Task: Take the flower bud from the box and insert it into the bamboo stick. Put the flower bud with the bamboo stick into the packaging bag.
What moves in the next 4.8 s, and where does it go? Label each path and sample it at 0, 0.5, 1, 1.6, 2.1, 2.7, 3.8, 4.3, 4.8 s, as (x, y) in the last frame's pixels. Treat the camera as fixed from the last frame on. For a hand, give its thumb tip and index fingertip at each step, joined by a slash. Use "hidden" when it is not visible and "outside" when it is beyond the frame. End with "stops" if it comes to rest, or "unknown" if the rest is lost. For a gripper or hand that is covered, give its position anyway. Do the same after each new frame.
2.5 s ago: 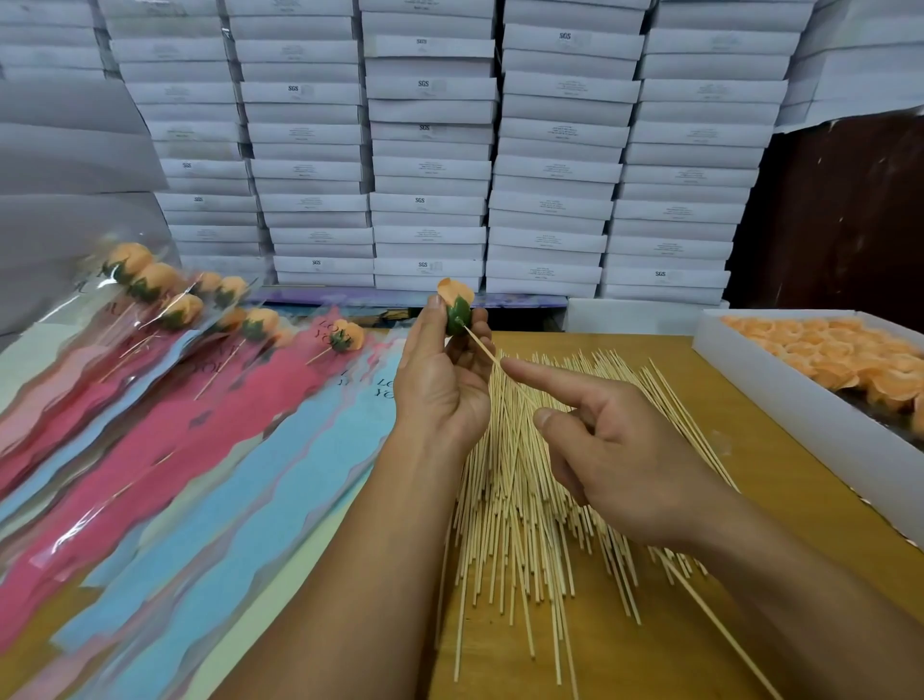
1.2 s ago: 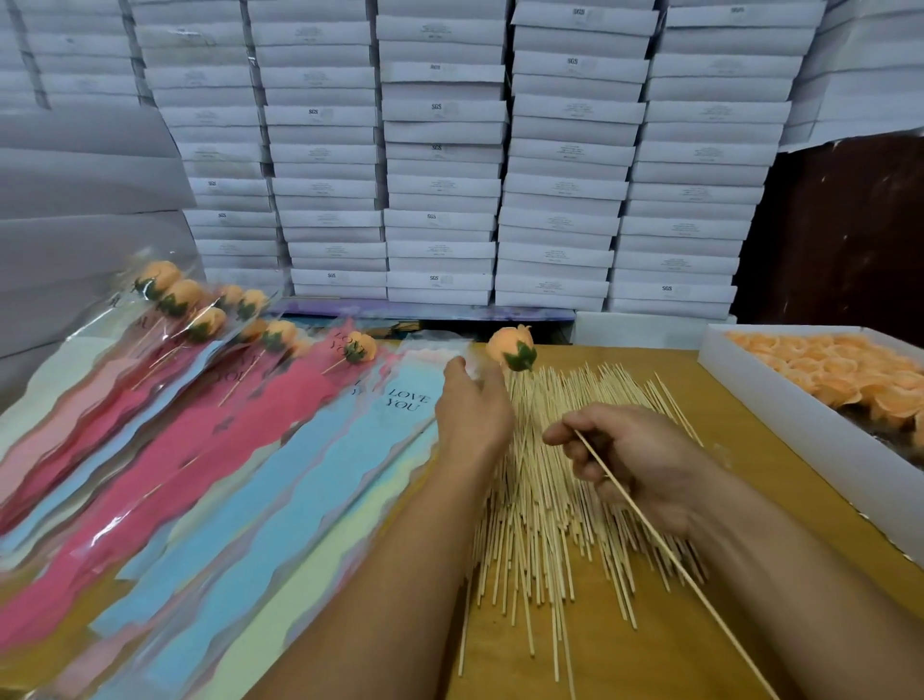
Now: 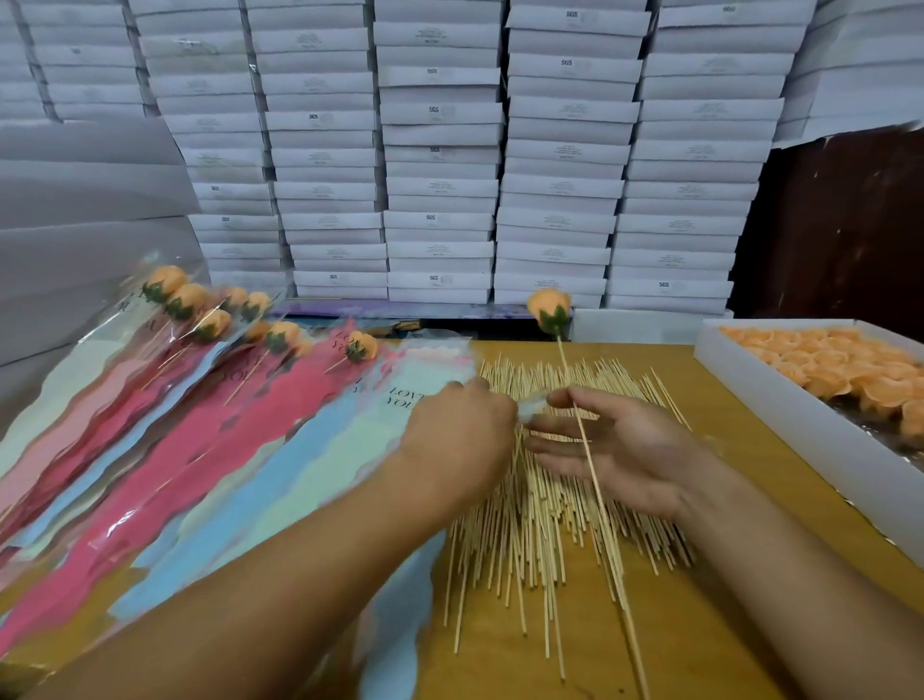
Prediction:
orange flower bud: (550, 310) (542, 319) (528, 327) (492, 310) (528, 328) (528, 354) (576, 278) (574, 275) (531, 278)
bamboo stick: (596, 491) (622, 498) (642, 504) (660, 490) (611, 512) (608, 526) (553, 369) (549, 392) (527, 443)
blue LOVE YOU packaging bag: (404, 585) (500, 539) (503, 546) (584, 535) (510, 574) (506, 591) (497, 605) (497, 615) (507, 602)
left hand: (498, 412)/(496, 414) (517, 362)/(477, 375) (505, 386)/(495, 374) (449, 371)/(446, 378) (483, 400)/(481, 400) (501, 422)/(501, 428) (510, 463)/(516, 466) (510, 465)/(518, 468) (515, 441)/(519, 442)
right hand: (564, 393)/(543, 408) (571, 396)/(552, 409) (566, 391)/(549, 412) (577, 417)/(578, 448) (557, 413)/(548, 439) (548, 427)/(544, 450) (563, 333)/(549, 339) (558, 337)/(546, 348) (522, 360)/(510, 372)

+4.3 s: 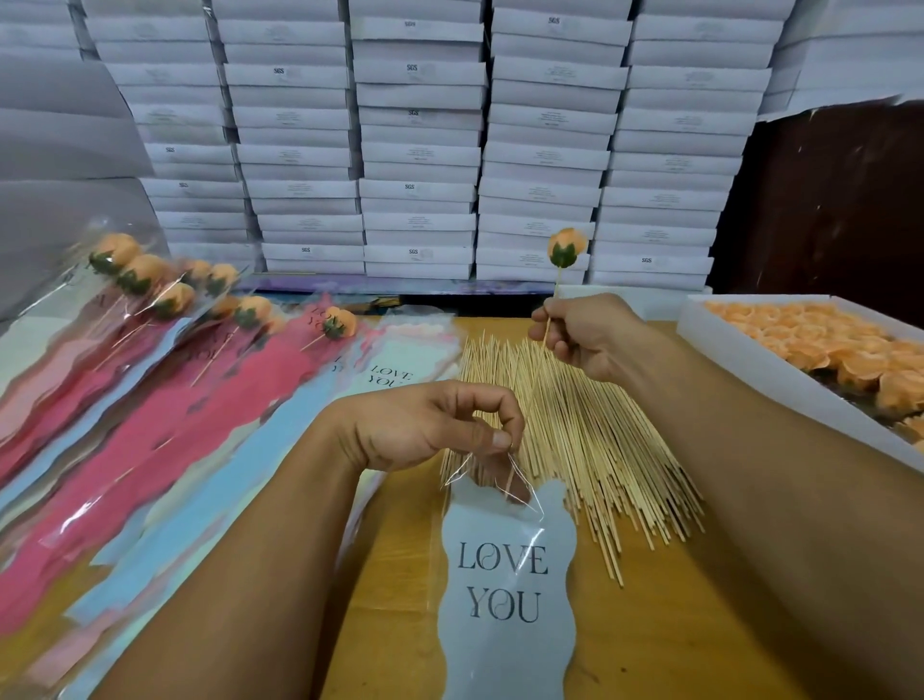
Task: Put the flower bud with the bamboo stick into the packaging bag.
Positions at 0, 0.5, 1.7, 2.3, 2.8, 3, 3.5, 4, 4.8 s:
orange flower bud: (566, 247) (524, 248) (569, 340) (555, 344) (541, 349) (539, 350) (530, 358) (530, 363) (528, 373)
bamboo stick: (539, 368) (519, 421) (482, 496) (504, 516) (520, 516) (523, 517) (530, 515) (531, 514) (519, 515)
blue LOVE YOU packaging bag: (505, 606) (517, 593) (479, 572) (513, 572) (522, 565) (522, 566) (534, 568) (536, 570) (520, 572)
left hand: (505, 444)/(514, 448) (509, 419)/(514, 421) (528, 416)/(532, 419) (530, 425)/(533, 420) (521, 413)/(526, 409) (520, 411)/(525, 406) (514, 404)/(521, 401) (511, 400)/(519, 396) (516, 383)/(514, 382)
right hand: (548, 312)/(536, 323) (513, 335)/(501, 347) (572, 333)/(550, 346) (558, 340)/(537, 348) (545, 342)/(525, 355) (543, 342)/(527, 347) (539, 341)/(522, 345) (542, 348)/(520, 351) (532, 361)/(524, 355)

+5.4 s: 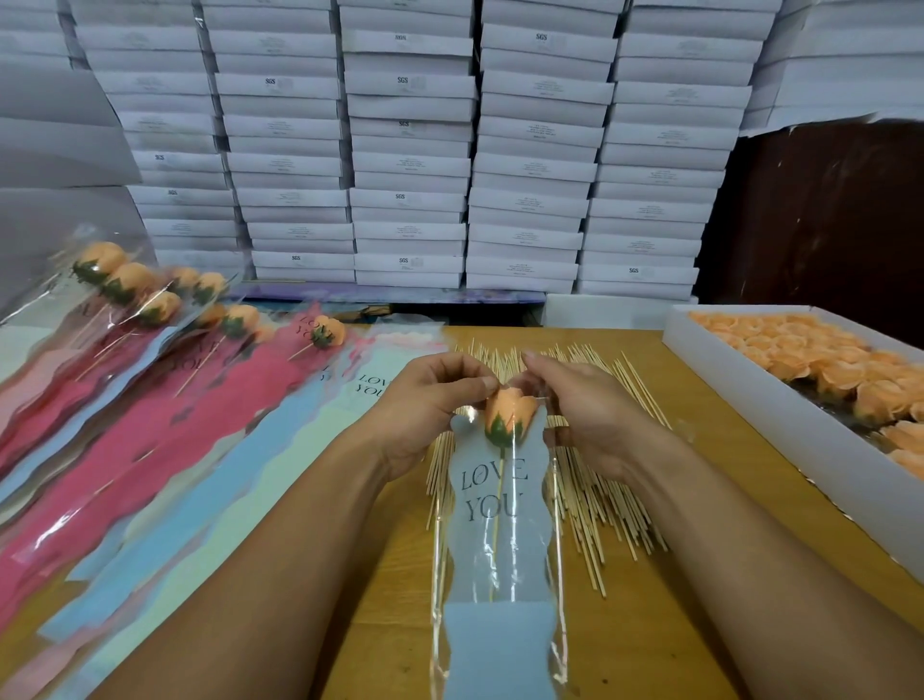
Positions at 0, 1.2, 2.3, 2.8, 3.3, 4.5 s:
orange flower bud: (508, 414) (430, 380) (552, 300) (355, 223) (101, 217) (119, 257)
bamboo stick: (497, 534) (455, 460) (533, 352) (326, 274) (64, 254) hidden
blue LOVE YOU packaging bag: (501, 585) (502, 551) (500, 487) (245, 428) outside (42, 338)
left hand: (491, 387)/(495, 389) (407, 322)/(414, 326) (503, 444)/(479, 419) (272, 364)/(257, 338) outside (66, 368)/outside
right hand: (518, 348)/(504, 386) (456, 499)/(460, 503) (504, 380)/(502, 387) (509, 366)/(488, 394) (502, 379)/(484, 402) (508, 379)/(488, 401)

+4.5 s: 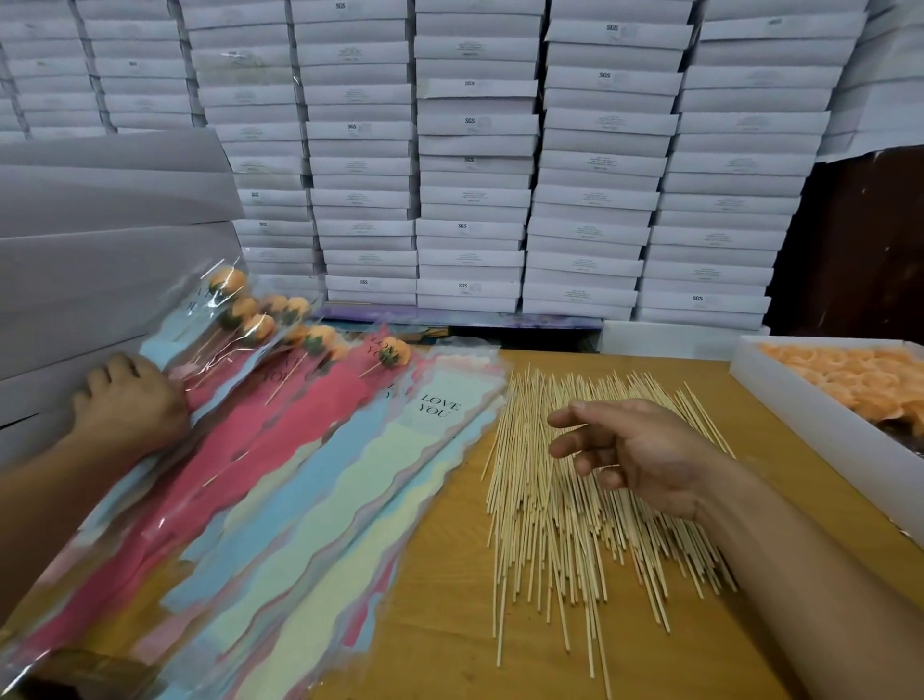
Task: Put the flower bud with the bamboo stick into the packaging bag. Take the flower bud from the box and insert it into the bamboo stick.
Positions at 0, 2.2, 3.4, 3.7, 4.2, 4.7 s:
blue LOVE YOU packaging bag: (163, 351) (190, 342) stops
orange flower bud: hidden hidden hidden (876, 389) (640, 424) (570, 388)

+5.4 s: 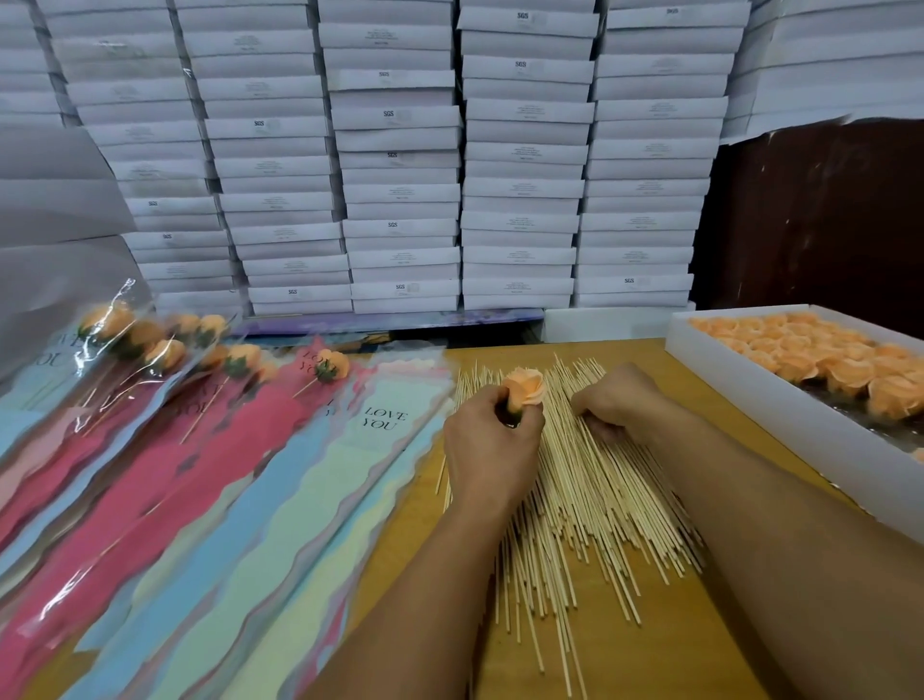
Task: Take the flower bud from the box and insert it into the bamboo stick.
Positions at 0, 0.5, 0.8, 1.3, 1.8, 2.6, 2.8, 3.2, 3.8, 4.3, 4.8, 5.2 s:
orange flower bud: (523, 390) (516, 386) (504, 371) (475, 365) (467, 359) (468, 360) (469, 359) (471, 358) (469, 368) (512, 348) (539, 344) (535, 360)
bamboo stick: hidden (605, 450) (627, 492) (624, 507) (635, 533) (640, 533) (640, 534) (641, 536) (638, 549) (648, 524) (664, 528) (661, 522)
pale green LOVE YOU packaging bag: (282, 534) (282, 534) (282, 534) (282, 534) (282, 534) (282, 534) (282, 534) (282, 534) (282, 534) (282, 534) (282, 534) (265, 628)
left hand: (532, 396)/(526, 410) (528, 389)/(524, 405) (519, 376)/(524, 396) (478, 357)/(498, 380) (470, 352)/(490, 367) (472, 352)/(495, 365) (472, 351)/(495, 366) (475, 353)/(495, 366) (477, 370)/(485, 376) (479, 363)/(503, 388) (417, 438)/(399, 408) (393, 451)/(371, 474)
right hand: (581, 412)/(588, 422) (595, 406)/(588, 406) (575, 384)/(557, 397) (548, 409)/(504, 374) (533, 425)/(482, 365) (535, 427)/(483, 364) (535, 428)/(480, 365) (535, 427)/(485, 364) (523, 417)/(488, 419) (556, 395)/(532, 410) (574, 391)/(553, 404) (571, 402)/(551, 417)

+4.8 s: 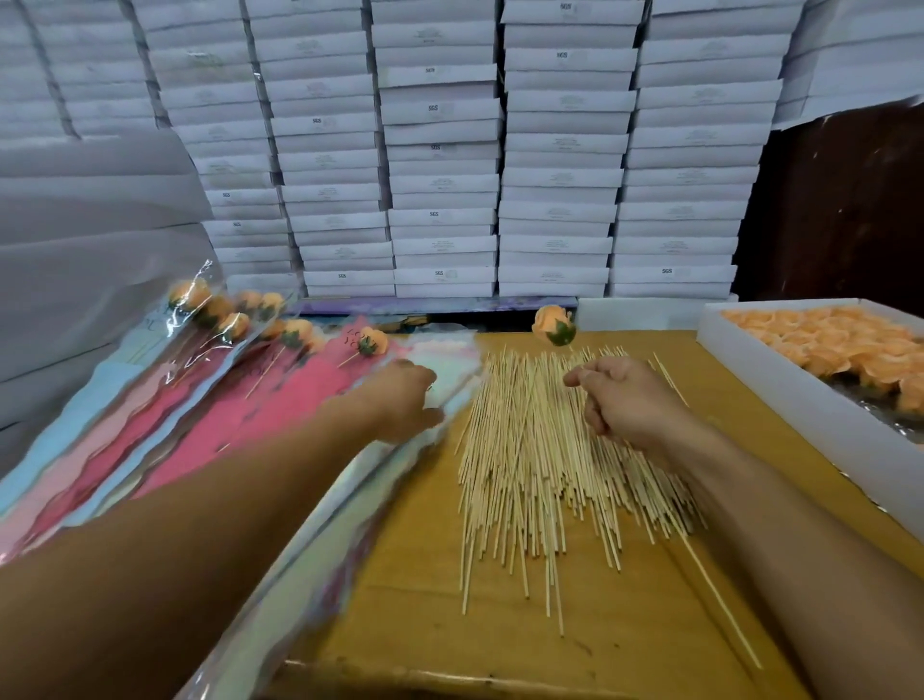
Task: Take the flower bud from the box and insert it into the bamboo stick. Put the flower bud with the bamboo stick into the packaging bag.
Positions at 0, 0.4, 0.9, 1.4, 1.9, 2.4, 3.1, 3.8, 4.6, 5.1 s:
orange flower bud: (553, 325) (549, 340) (549, 336) (578, 321) (573, 307) (614, 309) (607, 327) (579, 300) (570, 289) (526, 304)
bamboo stick: (660, 498) (658, 493) (652, 498) (625, 525) (622, 488) (629, 496) (627, 514) (602, 381) (556, 382) (536, 437)
pale green LOVE YOU packaging bag: (321, 527) (306, 554) (295, 556) (459, 476) (576, 522) (530, 537) (539, 543) (495, 549) (521, 561) (554, 535)
left hand: (441, 405)/(427, 380) (419, 416)/(400, 436) (385, 382)/(390, 393) (582, 421)/(581, 411) (527, 361)/(503, 388) (530, 389)/(500, 345) (521, 388)/(522, 382) (517, 399)/(515, 398) (521, 408)/(521, 408) (510, 370)/(511, 371)
right hand: (584, 370)/(563, 381) (581, 380)/(561, 392) (583, 386)/(563, 393) (557, 400)/(562, 394) (541, 399)/(562, 392) (556, 387)/(584, 376) (550, 402)/(583, 388) (583, 331)/(569, 331) (564, 330)/(547, 329) (519, 361)/(499, 369)

